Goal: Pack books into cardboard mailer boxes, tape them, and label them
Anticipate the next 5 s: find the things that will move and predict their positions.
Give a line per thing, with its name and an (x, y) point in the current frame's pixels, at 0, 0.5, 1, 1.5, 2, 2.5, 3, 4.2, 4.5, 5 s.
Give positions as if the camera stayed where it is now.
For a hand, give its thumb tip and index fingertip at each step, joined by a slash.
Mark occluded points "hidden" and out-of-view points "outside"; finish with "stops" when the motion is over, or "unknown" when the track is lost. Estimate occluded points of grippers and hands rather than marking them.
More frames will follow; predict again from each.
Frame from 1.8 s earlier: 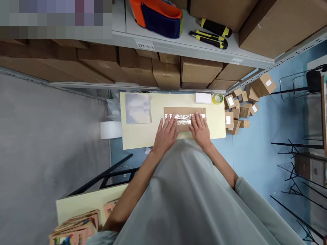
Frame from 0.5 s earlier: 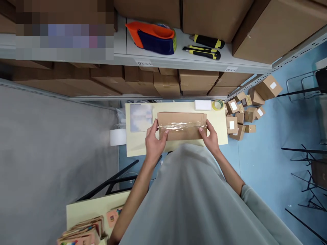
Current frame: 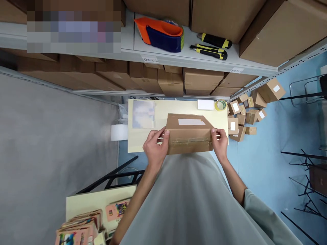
brown cardboard mailer box: (189, 134) (197, 118) (183, 123) (182, 126) (181, 124) (184, 123) (187, 124) (200, 122) stops
pale wrapped book: (144, 114) (144, 114) (144, 114) (144, 114) (144, 114) (144, 114) (144, 114) (135, 117) (124, 118) (160, 134)
left hand: (167, 131)/(166, 127) (176, 134)/(173, 127) (166, 140)/(166, 132) (165, 122)/(164, 121) (155, 127)/(162, 128) (160, 127)/(161, 131) (138, 125)/(139, 125) (126, 118)/(125, 117) (113, 121)/(117, 117) (154, 136)/(158, 132)
right hand: (214, 129)/(213, 132) (221, 128)/(222, 128) (200, 137)/(199, 133) (197, 123)/(199, 120) (206, 125)/(202, 125) (207, 124)/(207, 127) (196, 121)/(197, 116) (143, 118)/(143, 116) (135, 119)/(138, 117) (173, 132)/(174, 134)

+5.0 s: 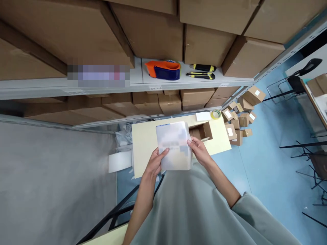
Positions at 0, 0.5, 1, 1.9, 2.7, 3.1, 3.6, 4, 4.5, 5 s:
pale wrapped book: (174, 146) (193, 141) (194, 141) (191, 143) (195, 146) (194, 148) (191, 154) (191, 146) (193, 139) (205, 141)
left hand: (169, 149)/(169, 146) (188, 143)/(186, 141) (190, 143)/(185, 140) (188, 144)/(184, 140) (184, 152)/(182, 147) (185, 160)/(182, 154) (180, 156)/(179, 155) (181, 145)/(179, 141) (188, 138)/(189, 133) (213, 151)/(209, 139)
right hand: (187, 141)/(187, 144) (207, 132)/(204, 138) (212, 130)/(209, 129) (201, 139)/(199, 136) (207, 145)/(204, 143) (206, 150)/(204, 145) (205, 150)/(202, 152) (203, 139)/(200, 139) (198, 140)/(195, 140) (196, 136)/(191, 142)

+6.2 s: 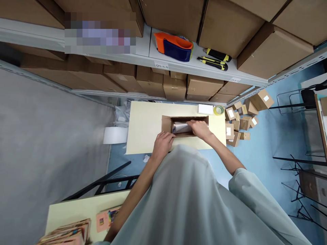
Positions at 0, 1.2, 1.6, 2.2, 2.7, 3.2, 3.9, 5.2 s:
orange and blue tape dispenser: (174, 46) (174, 46) (174, 46) (174, 46) (174, 46) (174, 46) (171, 45) (181, 124)
left hand: (172, 138)/(176, 138) (172, 137)/(174, 138) (175, 141)/(178, 139) (173, 129)/(171, 119) (173, 126)/(172, 122) (166, 126)/(165, 122) stops
right hand: (195, 127)/(187, 125) (205, 119)/(200, 115) (199, 120)/(196, 115) (205, 122)/(204, 123) (201, 125)/(201, 123) (195, 124)/(193, 122) (168, 54)/(177, 42) (181, 130)/(188, 127)

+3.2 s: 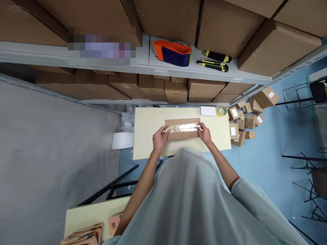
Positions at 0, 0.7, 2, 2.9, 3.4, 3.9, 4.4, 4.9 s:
orange and blue tape dispenser: (172, 53) (171, 52) (185, 128) (186, 130) (185, 131) (185, 131) (186, 128) (185, 127)
left hand: (169, 130)/(168, 126) (168, 129)/(167, 126) (168, 130)/(169, 127) (174, 130)/(175, 131) (174, 131)/(175, 131) (163, 132)/(163, 132) (159, 131)/(160, 131) (164, 130)/(164, 132)
right hand: (198, 127)/(196, 125) (167, 61)/(175, 47) (184, 134)/(192, 130) (186, 137)/(193, 132) (184, 138)/(192, 133) (183, 139)/(193, 133) (182, 136)/(194, 130) (180, 136)/(192, 130)

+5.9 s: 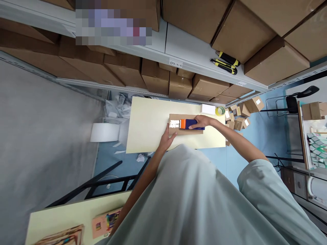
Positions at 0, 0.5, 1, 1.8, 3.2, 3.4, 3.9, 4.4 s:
orange and blue tape dispenser: (191, 124) (191, 124) (194, 124) (217, 123) (210, 124) (208, 124) (207, 124) (216, 124)
left hand: (178, 132)/(167, 121) (184, 137)/(177, 115) (186, 136)/(176, 116) (186, 135)/(175, 115) (185, 135)/(174, 116) stops
right hand: (188, 131)/(197, 126) (187, 131)/(198, 129) (191, 131)/(197, 127) (216, 129)/(218, 128) (210, 128)/(212, 125) (208, 127)/(210, 124) (208, 128)/(210, 125) (213, 128)/(213, 127)

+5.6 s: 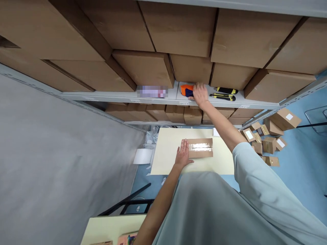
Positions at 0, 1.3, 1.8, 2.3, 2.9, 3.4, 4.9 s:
left hand: (192, 161)/(188, 141) (198, 157)/(187, 141) (197, 155)/(188, 141) unknown
right hand: (187, 95)/(195, 86) (205, 143)/(209, 136) (210, 144)/(213, 137) (206, 144)/(215, 138) (204, 151)/(205, 143) (199, 155)/(201, 147) (202, 156)/(202, 147)

